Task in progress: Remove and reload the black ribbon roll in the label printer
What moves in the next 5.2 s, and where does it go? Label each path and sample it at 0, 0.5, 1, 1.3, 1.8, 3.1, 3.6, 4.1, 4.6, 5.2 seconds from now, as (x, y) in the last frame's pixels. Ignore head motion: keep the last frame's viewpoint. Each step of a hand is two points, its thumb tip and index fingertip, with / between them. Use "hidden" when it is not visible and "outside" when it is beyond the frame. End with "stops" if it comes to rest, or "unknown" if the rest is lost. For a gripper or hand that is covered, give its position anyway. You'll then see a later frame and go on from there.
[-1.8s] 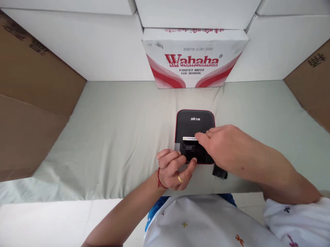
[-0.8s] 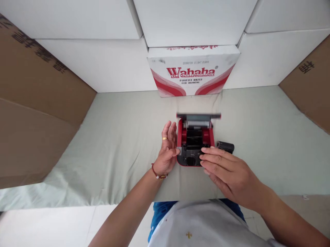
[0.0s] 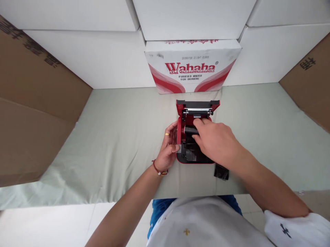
black ribbon roll with narrow white core: (192, 131) (244, 140) (241, 140) stops
black ribbon roll with wide white core: (222, 171) (222, 171) (265, 165) (196, 134) (191, 131) hidden hidden (194, 134) stops
left hand: (180, 147)/(177, 124) (178, 146)/(177, 124) (180, 146)/(178, 124) (179, 147)/(177, 125) (191, 166)/(199, 155) (187, 165)/(195, 158) (179, 147)/(163, 118) (180, 150)/(172, 121) (173, 138)/(171, 127) (176, 138)/(174, 131)
right hand: (198, 135)/(195, 131) (243, 135)/(242, 130) (238, 155)/(234, 139) (198, 137)/(194, 131) (200, 130)/(196, 127) (214, 144)/(203, 144) (219, 165)/(201, 165) (238, 135)/(228, 128) (231, 133)/(223, 132) (199, 130)/(195, 131)

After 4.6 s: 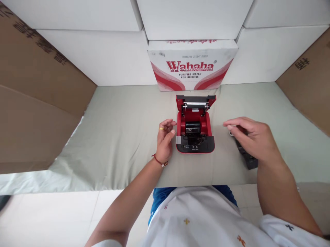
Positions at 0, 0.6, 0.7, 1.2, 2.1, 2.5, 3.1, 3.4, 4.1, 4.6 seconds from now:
black ribbon roll with narrow white core: (240, 142) (240, 142) (240, 142) (240, 142) (223, 141) (222, 150) (193, 124) (191, 125) (192, 131) (192, 131)
black ribbon roll with wide white core: (193, 128) (191, 130) (191, 128) (224, 139) (217, 159) stops
left hand: (173, 131)/(171, 122) (176, 132)/(174, 125) (176, 132)/(174, 125) (176, 132)/(174, 126) (176, 132)/(174, 126) (176, 132)/(174, 126) (177, 143)/(174, 131) (190, 156)/(195, 149) (187, 157)/(194, 155) (188, 159)/(196, 157)
right hand: (226, 127)/(220, 126) (198, 124)/(193, 126) (200, 126)/(195, 124) (230, 138)/(226, 135) (221, 139)/(214, 136) (229, 148)/(220, 140) (198, 123)/(194, 121) (197, 123)/(192, 121) (203, 112)/(194, 108) (212, 141)/(200, 142)

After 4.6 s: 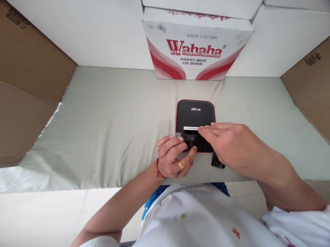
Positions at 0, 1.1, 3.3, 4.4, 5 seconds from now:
black ribbon roll with wide white core: (218, 162) (218, 162) (259, 148) (193, 122) (194, 121)
left hand: (188, 157)/(198, 155) (179, 137)/(166, 106) (179, 136)/(177, 111) (178, 136)/(176, 113) (190, 156)/(203, 155)
right hand: (216, 139)/(201, 139) (209, 155)/(202, 153) (249, 144)/(244, 128) (203, 140)/(194, 137) (222, 137)/(210, 131)

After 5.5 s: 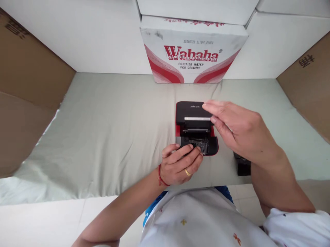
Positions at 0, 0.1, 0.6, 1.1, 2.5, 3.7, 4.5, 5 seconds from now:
black ribbon roll with narrow white core: (242, 165) (242, 165) (242, 165) (242, 165) (242, 165) (243, 146) (203, 124) (192, 124)
black ribbon roll with wide white core: hidden hidden hidden hidden (217, 125) (216, 164) stops
left hand: (193, 159)/(203, 158) (194, 158)/(205, 157) (198, 159)/(209, 162) (180, 141)/(170, 112) (180, 141)/(174, 113) stops
right hand: (215, 119)/(197, 109) (217, 125)/(197, 119) (212, 139)/(196, 132) (211, 161)/(199, 153) (219, 136)/(214, 124) (245, 148)/(239, 142) (205, 127)/(195, 120) (197, 122)/(190, 119)

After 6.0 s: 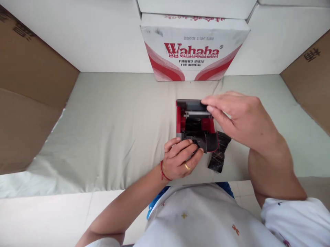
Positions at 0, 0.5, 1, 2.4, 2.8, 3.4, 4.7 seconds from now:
black ribbon roll with narrow white core: (194, 127) hidden hidden (200, 122) (243, 134) stops
black ribbon roll with wide white core: (221, 146) (221, 146) (221, 146) (221, 146) (221, 146) (244, 155) (194, 122)
left hand: (193, 157)/(205, 157) (193, 158)/(204, 158) (178, 137)/(168, 109) (178, 136)/(178, 111) (177, 136)/(177, 111) (177, 136)/(177, 111) (192, 158)/(196, 150)
right hand: (208, 110)/(195, 107) (212, 135)/(201, 139) (209, 156)/(197, 152) (204, 126)/(202, 121) (245, 131)/(243, 126) (240, 156)/(228, 146) (214, 155)/(203, 150)

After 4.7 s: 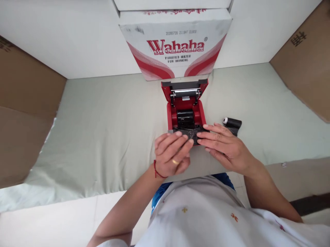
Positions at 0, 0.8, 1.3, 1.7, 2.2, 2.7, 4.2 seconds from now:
black ribbon roll with wide white core: (185, 118) (186, 126) hidden hidden hidden hidden (232, 113)
left hand: (187, 153)/(189, 145) (193, 147)/(203, 146) (191, 144)/(199, 150) (193, 146)/(201, 151) (167, 133)/(155, 108) (171, 134)/(157, 103) (171, 134)/(166, 107)
right hand: (207, 148)/(196, 144) (200, 104)/(186, 106) (205, 124)/(196, 126) (205, 131)/(203, 137) (208, 152)/(199, 154) (208, 154)/(196, 154) (229, 114)/(226, 108)

